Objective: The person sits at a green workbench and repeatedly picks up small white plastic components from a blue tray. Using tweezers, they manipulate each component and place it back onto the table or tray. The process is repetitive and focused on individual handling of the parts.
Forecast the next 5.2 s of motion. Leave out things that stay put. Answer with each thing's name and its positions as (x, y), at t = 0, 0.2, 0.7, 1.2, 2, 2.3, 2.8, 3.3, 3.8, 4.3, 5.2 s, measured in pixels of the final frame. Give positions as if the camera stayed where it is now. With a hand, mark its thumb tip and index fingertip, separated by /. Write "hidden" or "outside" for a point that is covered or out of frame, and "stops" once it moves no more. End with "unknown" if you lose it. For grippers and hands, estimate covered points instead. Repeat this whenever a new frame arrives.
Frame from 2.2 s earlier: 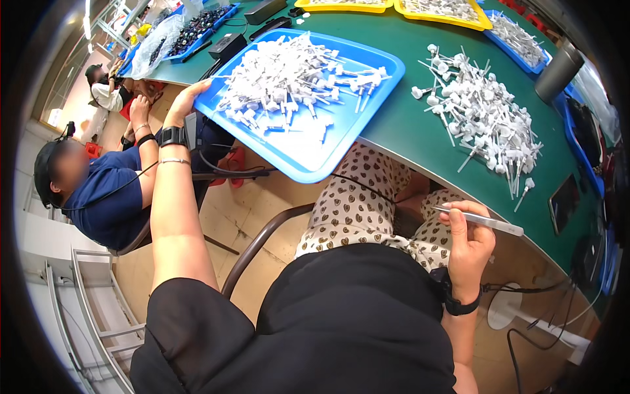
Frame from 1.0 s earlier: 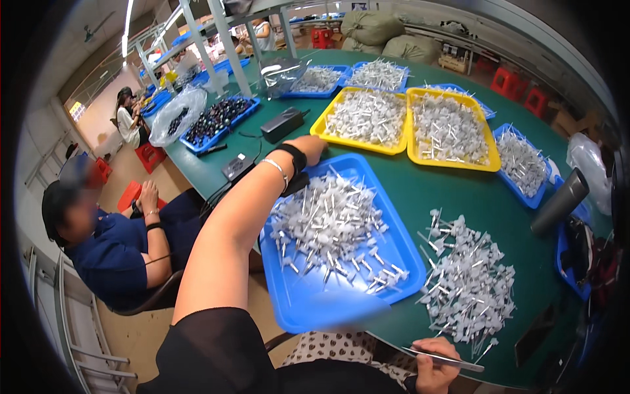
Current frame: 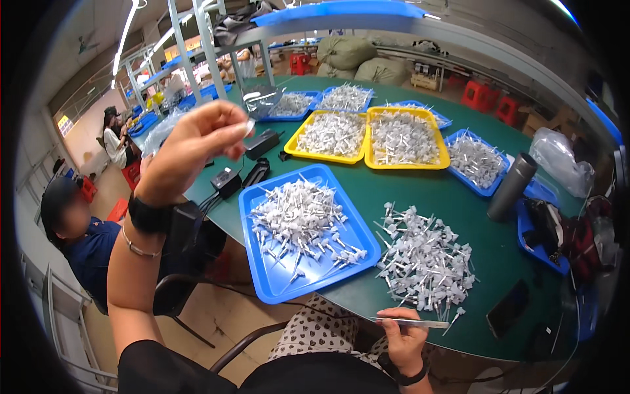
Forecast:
blue tray of white plastic parts: (305, 231) (305, 231) (305, 231) (305, 231) (305, 231) (309, 229) (284, 221) (314, 225) (317, 217) stops
metal tweezers: (413, 322) (424, 328) hidden hidden (415, 348) (402, 359) (396, 352) (402, 344) (417, 349) (442, 363) (430, 351)
small white plastic caps: (249, 126) (366, 10) hidden hidden hidden hidden hidden hidden hidden hidden hidden
left hand: (242, 128)/(246, 125) (362, 7)/(365, 5) (451, 17)/(446, 12) (447, 22)/(438, 15) (204, 269)/(205, 254) (280, 278)/(278, 270) (221, 247)/(226, 244) (246, 232)/(248, 227) (296, 242)/(297, 226) (365, 256)/(372, 253) (370, 335)/(378, 323)
right hand: (383, 320)/(387, 313) (395, 323)/(397, 319) (441, 331)/(449, 319) (449, 325)/(457, 314) (384, 345)/(392, 338) (368, 352)/(379, 347) (365, 347)/(375, 341) (374, 341)/(382, 335) (389, 345)/(396, 339) (412, 357)/(422, 348) (419, 346)/(414, 338)

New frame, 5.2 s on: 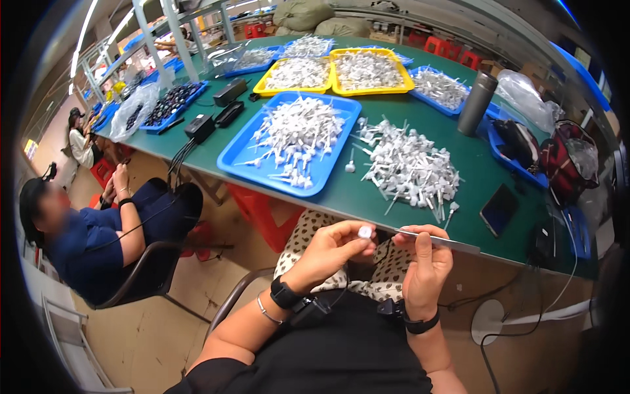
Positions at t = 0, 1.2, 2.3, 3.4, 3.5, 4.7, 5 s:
metal tweezers: (437, 240) (410, 262) (406, 261) (400, 260) (401, 260) (406, 257) (400, 261)
white plastic component with stem: (365, 232) (368, 252) (366, 255) (366, 260) (366, 261) (365, 256) (365, 255)
left hand: (368, 241)/(373, 229) (366, 256)/(366, 247) stops
right hand: (425, 235)/(416, 230) (381, 254)/(383, 248) (378, 254)/(379, 251) (374, 256)/(375, 253) stops

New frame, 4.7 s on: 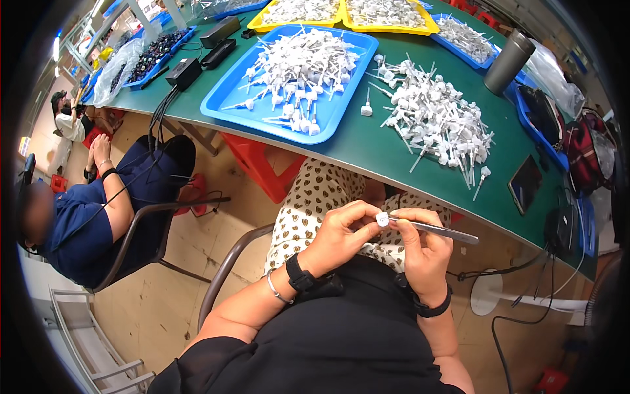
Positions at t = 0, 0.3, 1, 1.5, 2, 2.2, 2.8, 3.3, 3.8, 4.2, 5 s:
metal tweezers: (433, 229) (427, 233) (431, 225) (432, 224) (425, 229) (417, 234) (426, 229) (428, 225) (428, 225) (429, 225) (435, 223)
right hand: (399, 222)/(400, 216) (393, 224)/(397, 217) (398, 219)/(397, 216) (399, 218)/(398, 216) (392, 223)/(393, 221) (388, 227)/(389, 224) (392, 221)/(394, 216) (396, 218)/(396, 215) (397, 218)/(396, 215) (399, 218)/(397, 216) (405, 218)/(406, 212)

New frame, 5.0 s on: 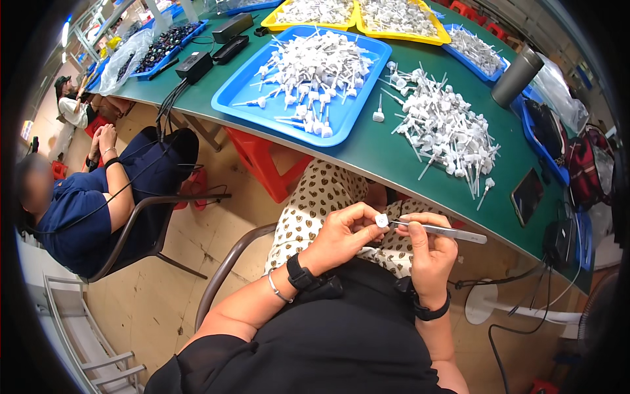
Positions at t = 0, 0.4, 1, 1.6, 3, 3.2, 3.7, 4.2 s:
metal tweezers: (439, 230) (457, 229) (462, 228) (453, 233) (432, 239) (432, 238) (425, 246) (429, 228)
white plastic component with stem: (381, 221) (364, 133) hidden hidden hidden hidden hidden hidden
white plastic component with stem: (378, 116) (378, 116) (384, 167) (387, 228) (381, 226) stops
left hand: (382, 226)/(382, 223) (362, 141)/(362, 131) (377, 116)/(378, 115) (389, 234)/(393, 226) (378, 231)/(378, 227) stops
right hand: (410, 224)/(411, 218) (435, 220)/(433, 213) (441, 219)/(438, 213) (437, 229)/(430, 220) (404, 230)/(403, 224) (405, 229)/(402, 223) (392, 234)/(395, 227) (407, 225)/(401, 220)

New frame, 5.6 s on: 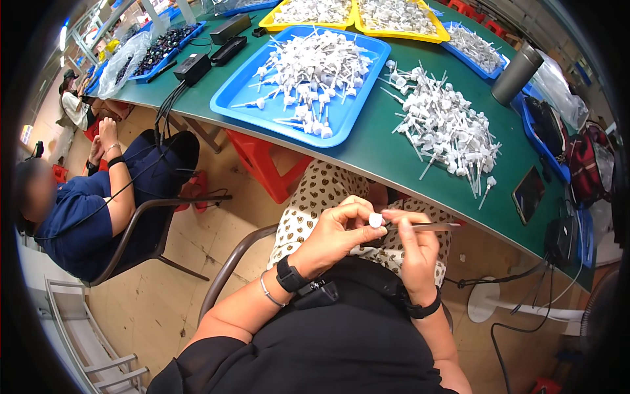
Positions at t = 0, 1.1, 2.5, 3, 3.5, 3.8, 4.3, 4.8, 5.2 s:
metal tweezers: (424, 228) (388, 230) (429, 245) (431, 240) (430, 243) (431, 245) (406, 229) (391, 230) (390, 230)
white plastic component with stem: (375, 220) (365, 232) (379, 227) (380, 230) (380, 235) (377, 229) (374, 225) (368, 226) (367, 240)
left hand: (377, 228)/(378, 224) (360, 228)/(370, 232) (376, 231)/(378, 222) (376, 236)/(379, 227) (377, 238)/(380, 230) (375, 234)/(379, 225) (376, 236)/(377, 227) (361, 217)/(369, 224) (366, 232)/(370, 239)
right hand: (403, 224)/(394, 218) (372, 239)/(374, 238) (395, 239)/(400, 227) (401, 234)/(398, 229) (398, 236)/(396, 230) (400, 238)/(403, 228) (386, 228)/(378, 224) (375, 235)/(377, 231) (372, 245)/(369, 245)

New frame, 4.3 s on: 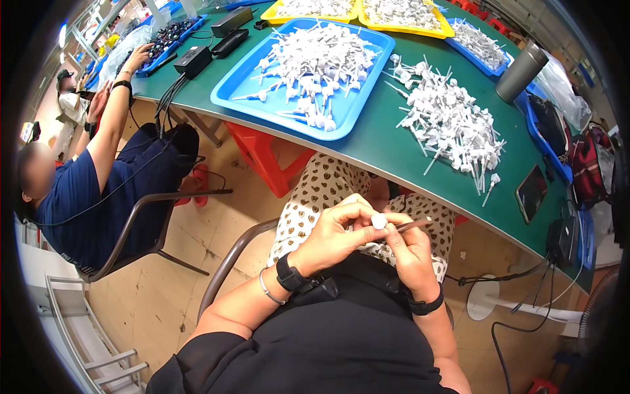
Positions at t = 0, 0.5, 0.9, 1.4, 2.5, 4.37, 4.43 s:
metal tweezers: (409, 226) (394, 226) (393, 226) (405, 231) (405, 229) (410, 228) (410, 228)
white plastic component with stem: (378, 221) (371, 221) (370, 235) (383, 234) (380, 231) (382, 244) (381, 241)
left hand: (379, 231)/(381, 223) (364, 212)/(373, 219) (370, 227)/(374, 234) (384, 245)/(388, 230) (378, 233)/(389, 227) (380, 254)/(382, 243) (381, 250)/(382, 241)
right hand: (390, 224)/(381, 220) (378, 231)/(380, 226) (375, 240)/(372, 240) (382, 233)/(373, 230) (383, 233)/(374, 226) (387, 230)/(392, 227) (388, 229)/(393, 225)

